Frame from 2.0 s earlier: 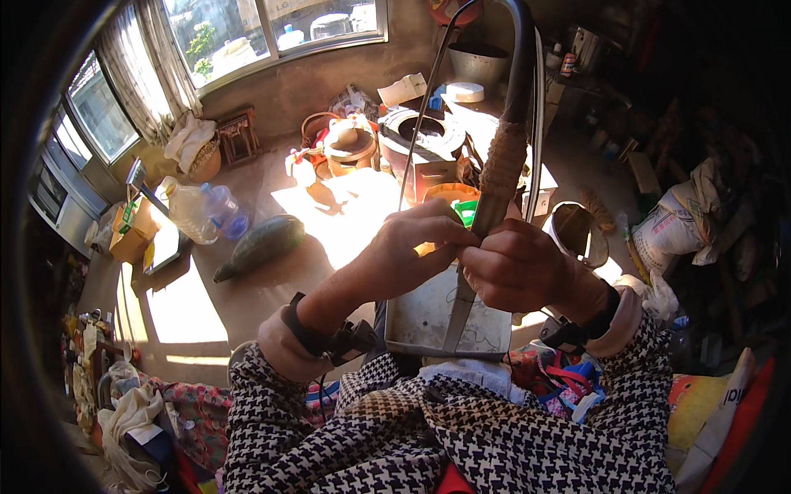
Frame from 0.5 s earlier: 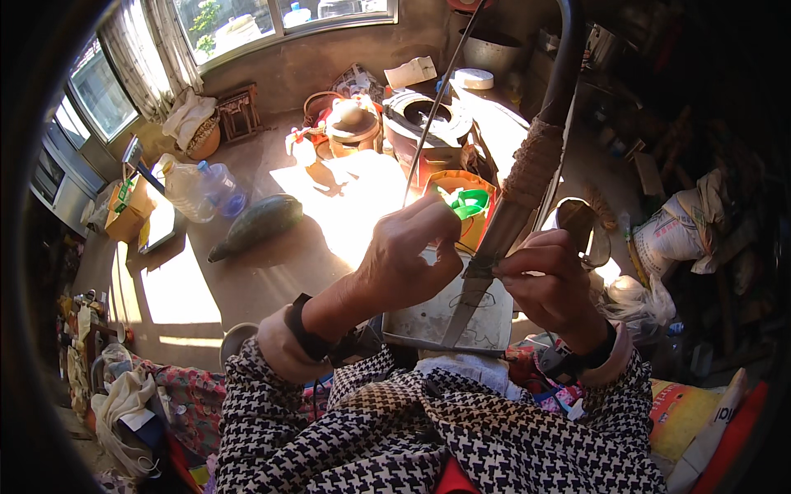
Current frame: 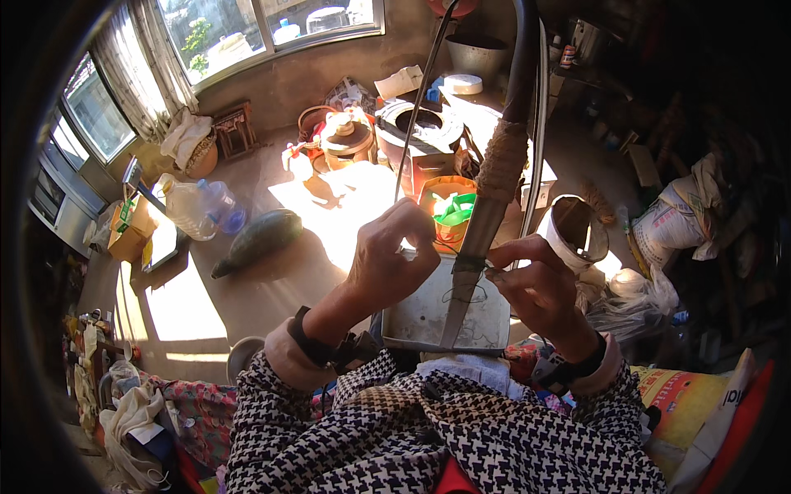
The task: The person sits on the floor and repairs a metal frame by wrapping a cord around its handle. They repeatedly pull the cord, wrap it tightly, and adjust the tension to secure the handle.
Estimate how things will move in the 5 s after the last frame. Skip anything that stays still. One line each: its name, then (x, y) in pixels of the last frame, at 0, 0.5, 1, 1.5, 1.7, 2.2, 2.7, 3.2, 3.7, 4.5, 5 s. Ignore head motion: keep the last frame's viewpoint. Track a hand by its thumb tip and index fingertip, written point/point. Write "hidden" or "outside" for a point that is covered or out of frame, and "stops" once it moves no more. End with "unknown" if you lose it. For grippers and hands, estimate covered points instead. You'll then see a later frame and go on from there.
metal dustpan with long handle frame: (468, 267) (471, 269) (458, 273) (459, 272) (457, 275) (458, 293) (458, 275) (459, 276) (459, 291) (475, 268) (469, 273)
thin green cord: (467, 272) (470, 277) (450, 268) (454, 254) (451, 257) (454, 253) (458, 250) (457, 251) (463, 261) hidden hidden
left hand: (425, 237)/(421, 236) (433, 243)/(429, 241) (425, 240)/(423, 237) (438, 268)/(435, 259) (439, 263)/(436, 255) (447, 258)/(452, 247) (449, 245)/(453, 234) (448, 245)/(446, 241) (451, 254)/(456, 242) (471, 233)/(483, 220) (458, 239)/(468, 225)
right hand: (494, 279)/(506, 279) (497, 283)/(505, 281) (468, 277)/(475, 268) (464, 253)/(467, 245) (461, 252)/(462, 244) (459, 252)/(460, 240) (469, 255)/(467, 248) (469, 254)/(469, 246) (471, 267)/(482, 260) (489, 270)/(497, 268) (479, 274)/(493, 270)

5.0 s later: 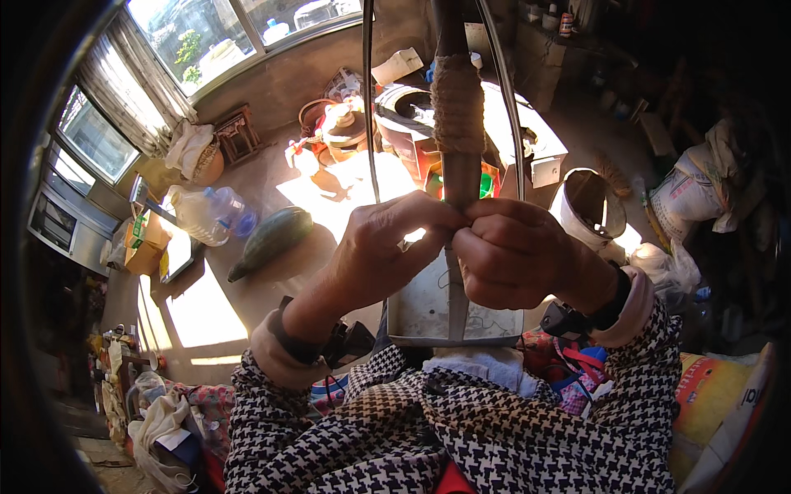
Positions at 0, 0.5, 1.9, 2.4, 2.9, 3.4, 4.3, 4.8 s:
metal dustpan with long handle frame: (455, 272) (449, 264) (459, 255) (432, 251) (357, 263) (378, 255) (435, 165) (450, 162)
thin green cord: hidden (444, 243) (504, 275) (510, 236) (442, 260) (495, 229) (432, 145) (453, 150)
left hand: (442, 234)/(450, 219) (420, 228)/(426, 219) (442, 230)/(449, 216) (397, 207)/(419, 202) (296, 232)/(319, 217) (330, 223)/(347, 215) (416, 111)/(426, 121) (440, 121)/(452, 128)
right hand: (467, 271)/(480, 268) (465, 264)/(470, 259) (578, 308)/(579, 335) (609, 230)/(601, 254) (546, 254)/(552, 264) (649, 193)/(650, 209) (454, 160)/(442, 152) (467, 152)/(464, 158)

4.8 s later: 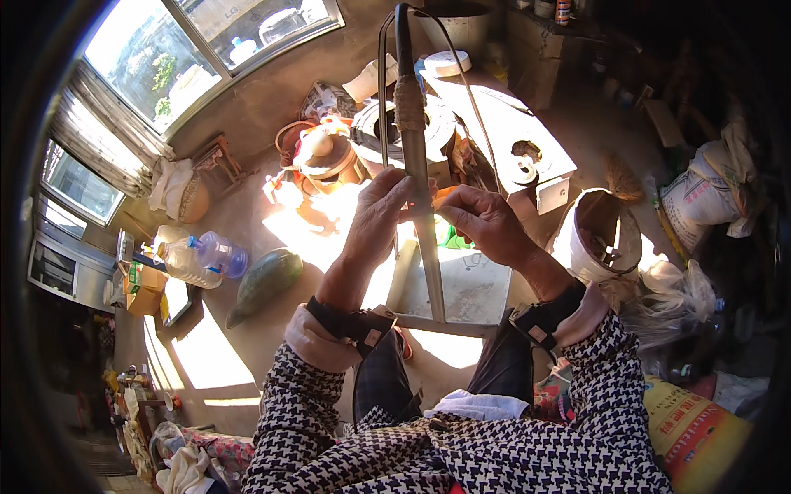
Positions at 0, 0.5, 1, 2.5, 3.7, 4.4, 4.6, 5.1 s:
metal dustpan with long handle frame: (424, 228) (438, 231) (444, 222) (438, 195) (447, 202) (453, 217) (452, 215) (446, 192)
thin green cord: (428, 207) (455, 211) (456, 212) (465, 237) (467, 248) (429, 223) (415, 214) (369, 186)
left hand: (406, 177)/(423, 182) (419, 187)/(440, 187) (447, 224)/(444, 194) (447, 216)/(437, 188) (447, 215)/(450, 211) (451, 213)/(458, 203) (450, 210)/(459, 204) (439, 203)/(448, 213)
right hand: (444, 210)/(442, 215) (468, 208)/(468, 215) (480, 215)/(480, 217) (491, 267)/(489, 261) (488, 235)/(487, 225) (415, 188)/(412, 188) (417, 187)/(414, 187) (292, 165)/(295, 154)

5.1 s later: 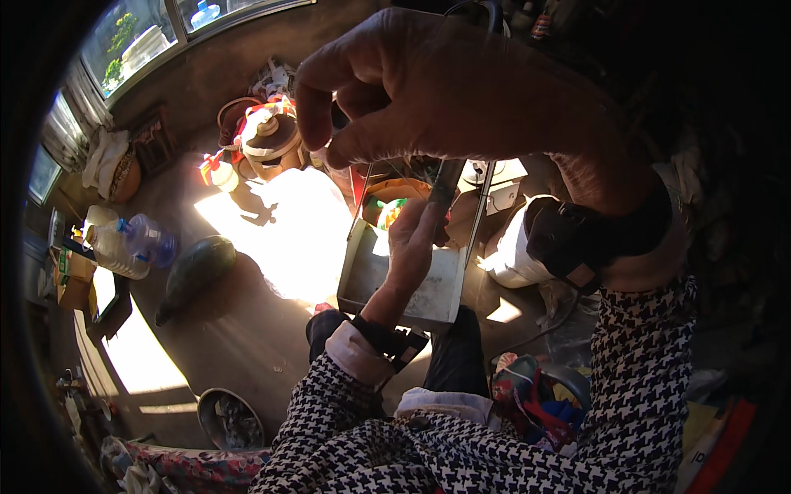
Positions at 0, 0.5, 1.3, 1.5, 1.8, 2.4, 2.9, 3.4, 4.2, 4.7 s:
metal dustpan with long handle frame: (442, 195) (444, 186) (440, 178) (443, 181) (450, 185) (447, 212) (450, 233) (446, 223) (447, 228) (444, 222)
thin green cord: (441, 195) (452, 181) (433, 179) (442, 179) (453, 182) (451, 212) (454, 227) (455, 223) (449, 241) (445, 252)
left hand: (434, 206)/(441, 217) (440, 194)/(446, 206) (429, 190)/(438, 206) (434, 190)/(441, 204) (439, 192)/(446, 204) (431, 217)/(444, 224) (438, 236)/(450, 226) (436, 233)/(448, 230) (446, 233)/(450, 225) (433, 248)/(440, 234)
right hand: (335, 148)/(332, 132) (476, 113)/(467, 97) (432, 153)/(412, 168) (479, 149)/(459, 160) (464, 158)/(454, 162) (462, 188)/(446, 186) (465, 210)/(448, 204) (485, 219)/(476, 218) (464, 387)/(474, 381) (308, 216)/(321, 234)

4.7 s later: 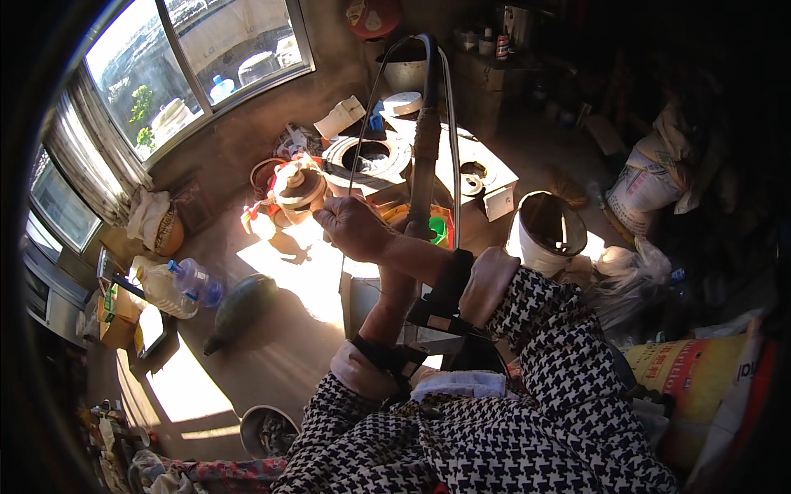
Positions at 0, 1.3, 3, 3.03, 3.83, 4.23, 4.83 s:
metal dustpan with long handle frame: (419, 212) (405, 212) (395, 216) (396, 217) (413, 217) (422, 218) (415, 209)
left hand: (413, 232)/(419, 224) (394, 225)/(409, 224) (397, 237)/(399, 233) (398, 237)/(399, 233) (418, 233)/(413, 230) (415, 267)/(413, 252) (407, 228)/(417, 230)
right hand: (312, 209)/(324, 224) (459, 189)/(454, 212) (444, 180)/(442, 210) (445, 183)/(442, 212) (318, 283)/(325, 271) (283, 255)/(297, 247) (451, 169)/(440, 172)

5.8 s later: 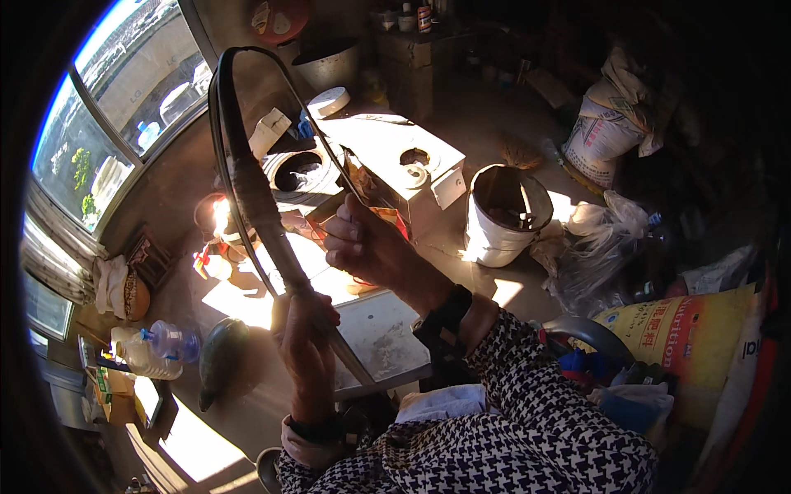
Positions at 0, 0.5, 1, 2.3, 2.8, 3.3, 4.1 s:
metal dustpan with long handle frame: (290, 272) (293, 285) (323, 264) (303, 259) (287, 272) (273, 282) (296, 286)
thin green cord: (300, 284) (310, 281) (318, 293) hidden (293, 259) (292, 291) hidden
left hand: (294, 298)/(308, 297) (306, 300)/(314, 302) (327, 294)/(329, 293) (320, 307)/(319, 296) (293, 297)/(309, 297) (277, 309)/(290, 292) (294, 305)/(306, 299)
right hand: (356, 196)/(357, 225) (350, 218)/(361, 251) (343, 311)/(363, 320) (227, 287)/(220, 272) (321, 228)/(323, 230) (271, 309)/(256, 310) (361, 229)/(352, 254)

